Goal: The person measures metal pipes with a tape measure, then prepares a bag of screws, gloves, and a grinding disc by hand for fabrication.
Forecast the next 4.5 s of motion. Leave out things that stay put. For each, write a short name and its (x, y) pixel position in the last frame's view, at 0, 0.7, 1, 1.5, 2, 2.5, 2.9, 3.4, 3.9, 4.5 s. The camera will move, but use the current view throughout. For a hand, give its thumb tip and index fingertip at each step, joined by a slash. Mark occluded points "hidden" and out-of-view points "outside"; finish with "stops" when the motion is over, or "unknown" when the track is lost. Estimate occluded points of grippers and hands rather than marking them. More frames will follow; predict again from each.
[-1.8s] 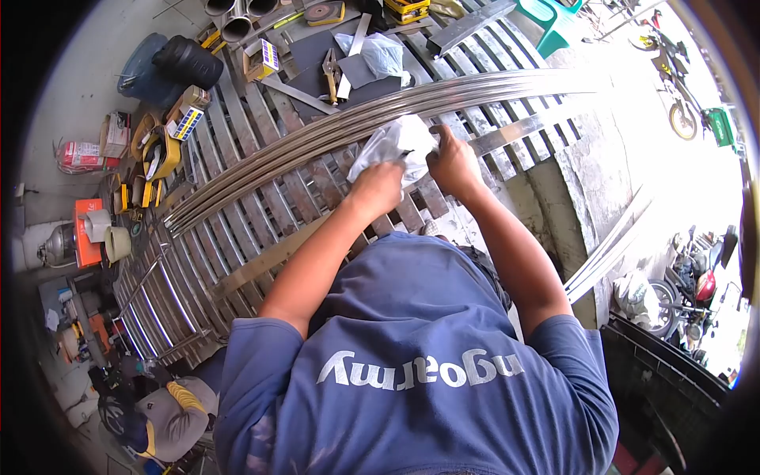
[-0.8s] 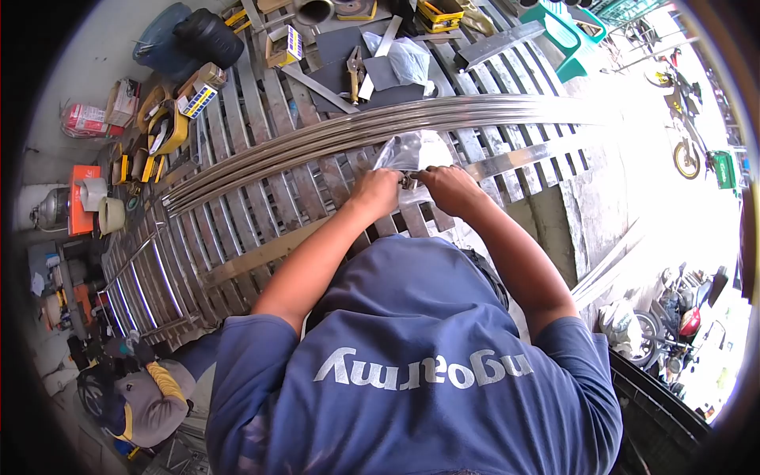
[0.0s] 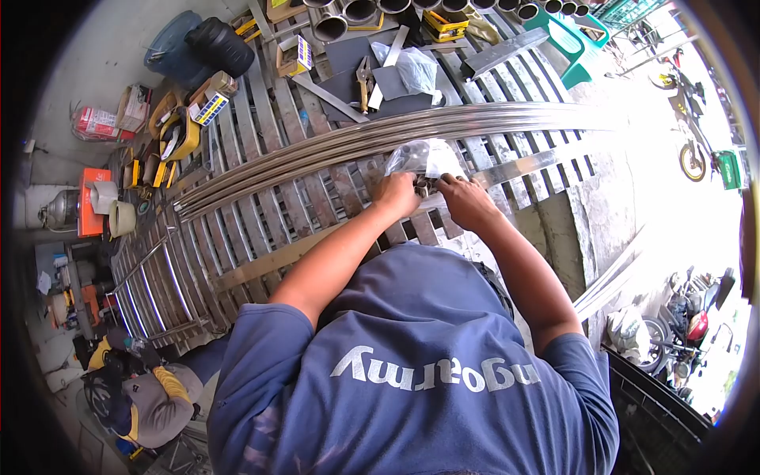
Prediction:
red and gray work glove: hidden hidden hidden hidden hidden hidden hidden hidden (146, 134) (123, 128)
left hand: (416, 198)/(413, 184) (416, 195)/(414, 182) (412, 196)/(412, 185) (407, 202)/(410, 184) (395, 244)/(390, 227) (400, 250)/(391, 234) (327, 228)/(319, 218) (162, 181)/(150, 179) (161, 146)/(163, 147) (109, 135)/(113, 130)
right hand: (451, 198)/(440, 189) (440, 188)/(425, 178) (442, 187)/(426, 174) (445, 183)/(431, 170) (441, 185)/(425, 172) (441, 187)/(429, 175) (438, 190)/(430, 179) (409, 200)/(397, 176) (417, 206)/(409, 172) (412, 219)/(407, 181)

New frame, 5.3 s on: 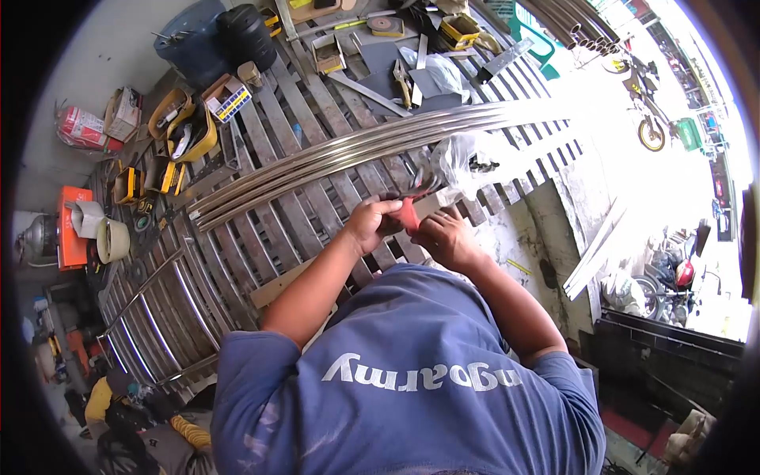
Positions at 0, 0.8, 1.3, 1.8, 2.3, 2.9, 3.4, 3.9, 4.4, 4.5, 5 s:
red and gray work glove: (405, 214) (657, 170) (431, 206) (371, 188) (210, 94) (219, 96) (201, 89) (421, 218) (542, 293) (543, 304) (563, 340)
left hand: (400, 201)/(404, 199) (333, 235)/(354, 231) (387, 207)/(400, 202) (345, 205)/(339, 186) (131, 165)/(126, 169) (127, 194)/(124, 195) (200, 89)/(197, 92) (389, 214)/(394, 205) (547, 315)/(542, 307) (547, 319)/(546, 309) (565, 348)/(561, 348)
right hand: (415, 246)/(419, 230) (666, 175)/(663, 172) (445, 244)/(437, 231) (422, 209)/(421, 188) (454, 215)/(455, 203) (445, 208)/(456, 214) (458, 220)/(471, 225) (488, 197)/(447, 202) (542, 316)/(547, 290) (553, 334)/(554, 308) (573, 360)/(571, 353)

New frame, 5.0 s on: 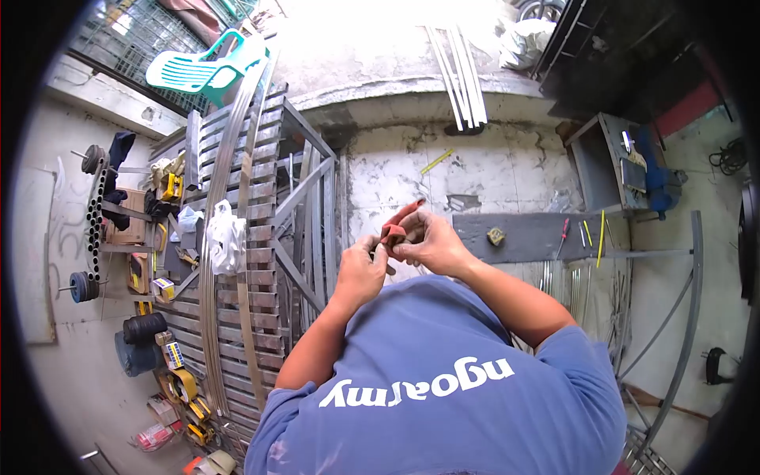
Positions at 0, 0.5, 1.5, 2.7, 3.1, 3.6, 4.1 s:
red and gray work glove: (397, 228) (379, 213) (230, 106) (191, 136) (190, 145) (186, 143) (168, 142)
left hand: (382, 246)/(386, 247) (358, 229)/(364, 228) (217, 101)/(221, 99) (174, 124)/(182, 108) (183, 136)/(179, 127) (168, 125)/(174, 115) (173, 120)/(163, 119)
right hand: (397, 248)/(400, 236) (376, 194)/(373, 181) (231, 125)/(234, 119) (210, 139)/(208, 138) (208, 148)/(205, 146) (202, 149)/(200, 145) (190, 133)/(187, 128)

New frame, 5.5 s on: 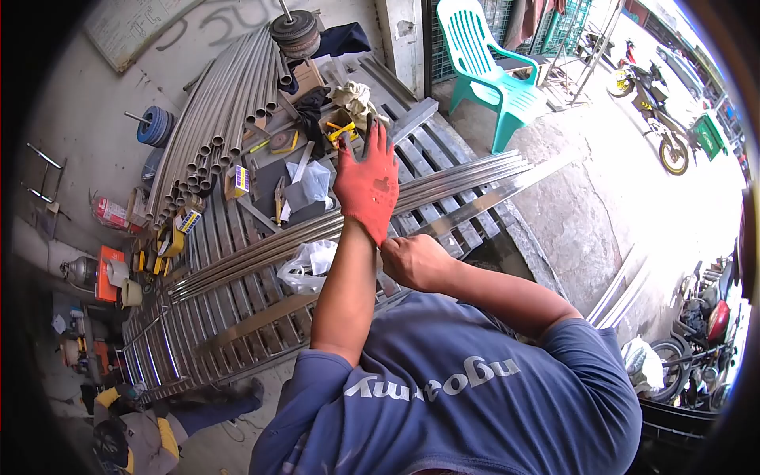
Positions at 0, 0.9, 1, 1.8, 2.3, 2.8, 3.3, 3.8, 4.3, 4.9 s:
red and gray work glove: (367, 185) (368, 207) (366, 207) (362, 197) (367, 208) (382, 238) (387, 253) (359, 279) (339, 274) (351, 268)
left hand: (340, 140)/(382, 122) (411, 194)/(380, 153) (409, 191)/(375, 152) (396, 176)/(370, 148) (408, 195)/(391, 156) (433, 248)/(426, 210) (435, 265)/(420, 197) (356, 256)/(395, 218) (303, 238)/(355, 200) (321, 235)/(387, 197)
right hand: (387, 262)/(393, 252) (399, 240)/(400, 235) (396, 240)/(402, 237) (392, 264)/(394, 257) (389, 274)/(388, 264) (421, 219)/(416, 212) (414, 226)/(409, 203) (405, 251)/(393, 241) (393, 237)/(386, 211) (397, 252)/(387, 239)

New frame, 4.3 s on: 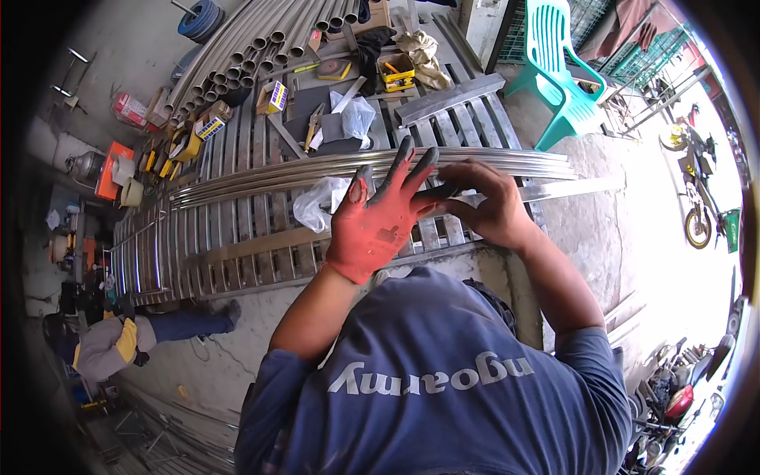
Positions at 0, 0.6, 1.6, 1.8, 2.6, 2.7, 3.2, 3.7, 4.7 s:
red and gray work glove: (375, 223) (394, 220) (351, 176) (356, 171) (368, 163) (367, 170) (364, 197) (372, 211) (342, 230)
left hand: (352, 172)/(417, 147) (380, 174)/(456, 156) (305, 139)/(340, 101) (321, 129)/(339, 100) (382, 114)/(377, 85) (389, 120)/(386, 99) (395, 176)/(386, 125) (417, 197)/(417, 150) (329, 203)/(379, 149)
right hand: (445, 201)/(447, 171) (444, 218)/(440, 201) (387, 227)/(387, 208) (390, 217)/(391, 205) (383, 242)/(394, 238) (377, 242)/(385, 235) (402, 166)/(395, 152) (403, 188)/(399, 169) (427, 189)/(416, 160)

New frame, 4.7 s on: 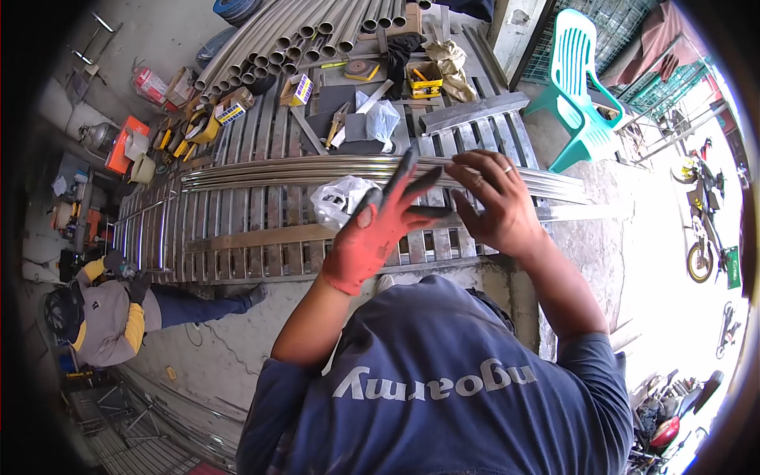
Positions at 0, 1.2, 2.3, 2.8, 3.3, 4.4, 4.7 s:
red and gray work glove: (373, 233) (369, 259) (331, 210) (331, 194) (355, 179) (405, 176) (452, 163)
left hand: (368, 204)/(414, 155) (342, 214)/(407, 202) (278, 178)/(329, 136) (293, 157)/(326, 121) (384, 168)/(372, 127) (442, 180)/(438, 137) (476, 173)/(483, 125)
right hand: (457, 201)/(451, 171) (425, 262)/(420, 250) (371, 250)/(382, 235) (367, 279)/(366, 266) (377, 226)/(372, 211) (414, 228)/(415, 221) (452, 220)/(451, 203)

